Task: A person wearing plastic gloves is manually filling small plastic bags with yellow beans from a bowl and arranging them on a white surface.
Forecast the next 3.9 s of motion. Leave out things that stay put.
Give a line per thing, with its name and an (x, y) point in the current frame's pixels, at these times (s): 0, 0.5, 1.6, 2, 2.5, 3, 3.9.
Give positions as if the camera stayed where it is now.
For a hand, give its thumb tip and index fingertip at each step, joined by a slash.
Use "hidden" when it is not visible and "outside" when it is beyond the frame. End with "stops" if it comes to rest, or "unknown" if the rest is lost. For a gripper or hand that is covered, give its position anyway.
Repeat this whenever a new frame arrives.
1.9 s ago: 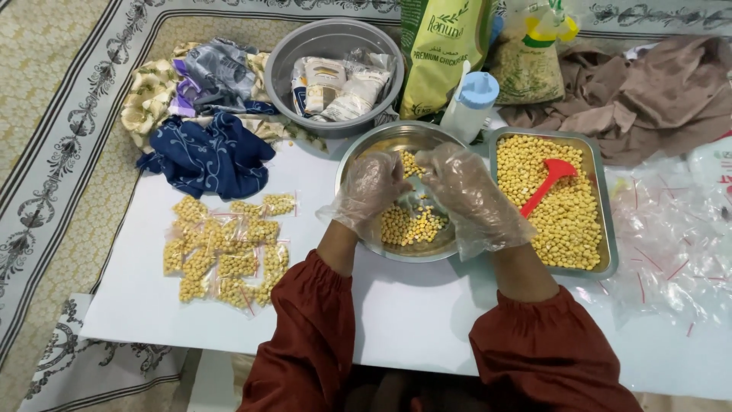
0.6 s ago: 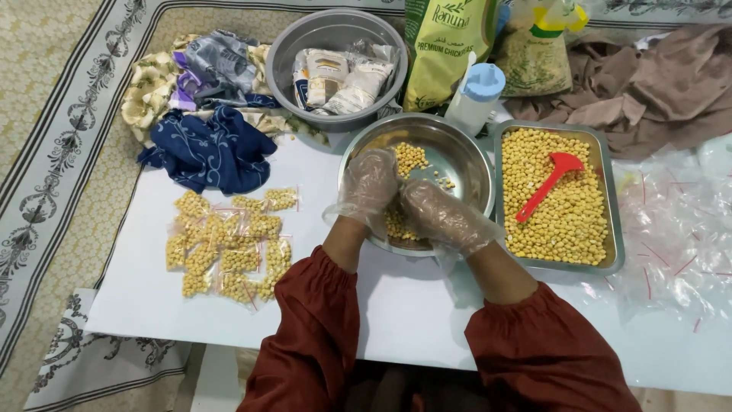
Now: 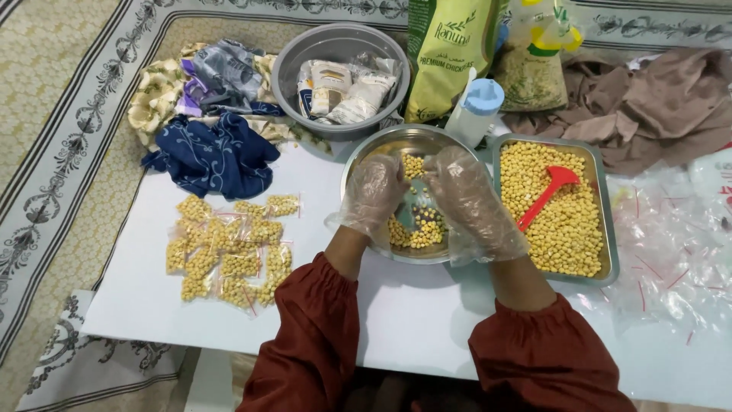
small zip bag of yellow beans: (414, 181) (415, 186) (420, 181) (404, 196) (416, 182) (398, 195) (401, 193)
left hand: (407, 183)/(399, 175) (411, 180)/(402, 181) (431, 194)/(414, 191) (401, 179)/(392, 182) (424, 188)/(418, 189) (391, 167)/(386, 178) (403, 177)/(394, 183)
right hand: (421, 183)/(422, 168) (419, 185)/(425, 189) (428, 176)/(424, 175) (407, 206)/(410, 189) (426, 178)/(424, 176) (405, 224)/(403, 197) (404, 221)/(413, 194)

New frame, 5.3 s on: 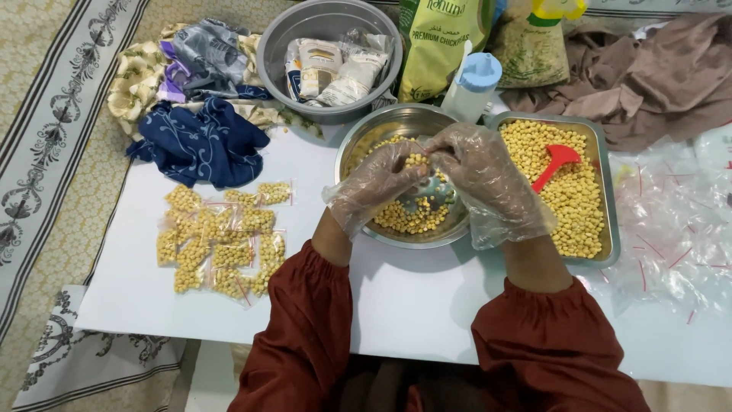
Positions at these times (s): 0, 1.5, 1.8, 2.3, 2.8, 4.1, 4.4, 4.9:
small zip bag of yellow beans: (419, 160) (409, 164) (401, 184) (422, 170) (394, 176) (400, 181) (415, 175) (412, 165)
left hand: (430, 172)/(430, 160) (422, 184)/(409, 175) (393, 164)/(387, 170) (429, 195)/(419, 189) (390, 161)/(379, 160) (387, 164)/(385, 170) (409, 175)/(403, 173) (423, 182)/(418, 175)
right hand: (433, 154)/(427, 148) (407, 151)/(409, 146) (410, 223)/(412, 194) (427, 160)/(426, 156) (404, 204)/(399, 185) (412, 186)/(403, 172) (424, 172)/(425, 174) (420, 150)/(412, 149)

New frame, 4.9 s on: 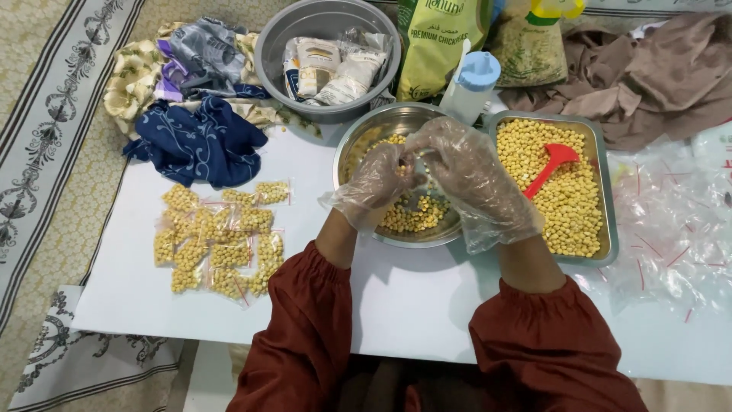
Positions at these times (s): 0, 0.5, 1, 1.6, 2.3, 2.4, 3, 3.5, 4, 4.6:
small zip bag of yellow beans: (409, 164) (415, 158) (420, 160) (421, 166) (425, 163) (422, 164) (420, 169) (423, 169) (424, 155) (426, 150)
left hand: (420, 181)/(415, 174) (440, 186)/(433, 159) (417, 152)/(416, 153) (420, 153)/(421, 156) (428, 154)/(429, 153) (420, 151)/(422, 149) (421, 152)/(418, 154) (427, 154)/(424, 151) (435, 164)/(422, 155) (432, 163)/(419, 146)
right hand: (417, 149)/(409, 148) (426, 146)/(428, 141) (428, 147)/(421, 129) (430, 147)/(428, 143) (431, 148)/(430, 146) (431, 149)/(430, 147) (427, 153)/(428, 150) (433, 150)/(431, 153) (437, 144)/(434, 141) (439, 141)/(436, 140)

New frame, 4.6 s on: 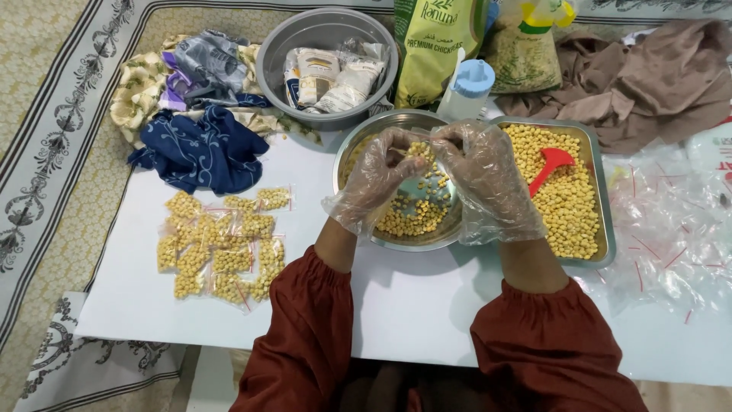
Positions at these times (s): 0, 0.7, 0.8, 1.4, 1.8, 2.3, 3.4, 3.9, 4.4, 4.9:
small zip bag of yellow beans: (421, 152) (421, 164) (419, 169) (419, 164) (418, 157) (397, 175) (213, 235) (98, 370) stops
empty clear zip bag: hidden hidden hidden hidden hidden hidden hidden hidden (496, 157) (457, 168)
left hand: (429, 165)/(416, 149) (417, 149)/(414, 151) (416, 150)/(415, 151) (416, 144)/(414, 147) (433, 167)/(423, 156) (431, 172)/(422, 163) (219, 234)/(210, 219) (223, 267)/(212, 252) (426, 184)/(426, 166) (446, 192)/(454, 177)
right hand: (435, 143)/(432, 142) (428, 148)/(426, 145) (423, 149)/(420, 148) (431, 147)/(430, 141) (436, 143)/(434, 139) (430, 149)/(427, 145) (260, 204)/(252, 196) (307, 242)/(304, 238) (506, 156)/(507, 141) (477, 173)/(463, 163)

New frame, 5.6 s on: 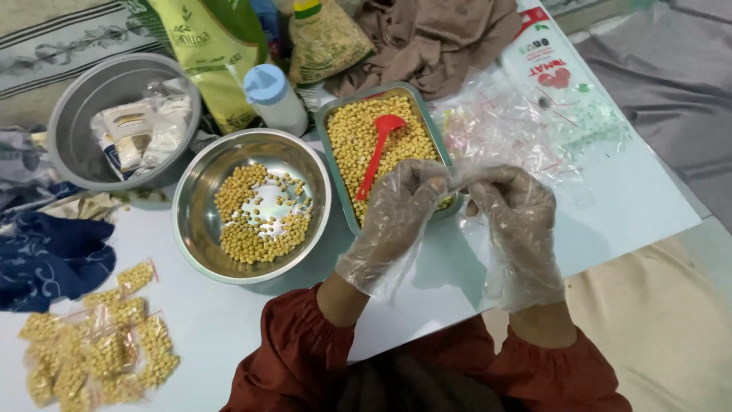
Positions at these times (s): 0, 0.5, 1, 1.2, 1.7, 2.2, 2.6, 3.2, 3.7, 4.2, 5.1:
empty clear zip bag: (455, 183) (402, 160) (416, 174) (427, 168) (420, 178) (420, 176) (421, 176) (423, 177) (421, 178) (421, 177) (428, 173)
left hand: (441, 176)/(442, 170) (384, 157)/(381, 142) (421, 174)/(413, 171) (422, 171)/(416, 174) (420, 173)/(415, 175) (419, 171)/(413, 177) (418, 173)/(414, 177) (419, 173)/(416, 178) (421, 176)/(419, 177) (422, 176)/(422, 179) (429, 180)/(420, 184)
right hand: (469, 188)/(475, 180) (414, 161)/(418, 140) (418, 174)/(422, 158) (436, 167)/(436, 160) (433, 172)/(423, 176) (437, 170)/(426, 174) (431, 173)/(425, 173) (424, 177)/(427, 175) (418, 176)/(424, 172) (423, 178)/(426, 175) (431, 159)/(437, 171)

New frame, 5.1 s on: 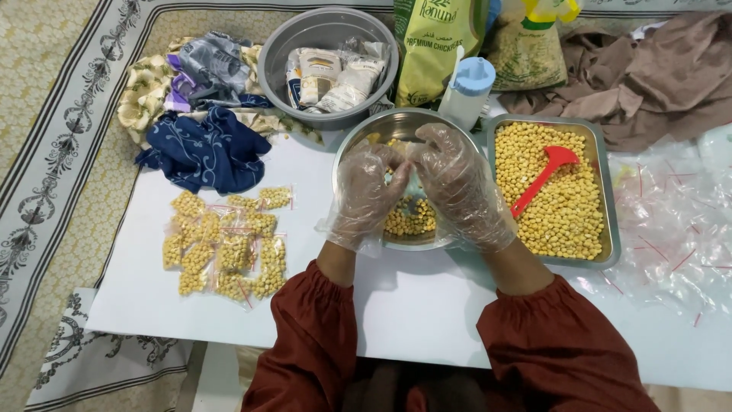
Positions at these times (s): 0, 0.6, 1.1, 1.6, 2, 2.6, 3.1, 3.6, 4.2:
left hand: (411, 165)/(402, 169) (412, 166)/(406, 169) (413, 165)/(407, 169) (416, 164)/(409, 164) (417, 167)/(413, 168) (413, 168)/(408, 172) (416, 163)/(410, 169) (407, 167)/(404, 170) (406, 172)/(406, 148)
right hand: (411, 143)/(418, 155) (411, 141)/(421, 157) (407, 146)/(420, 159) (408, 145)/(419, 153) (407, 150)/(420, 148) (402, 161)/(405, 156) (410, 160)/(412, 159) (418, 158)/(413, 155) (409, 152)/(413, 153)

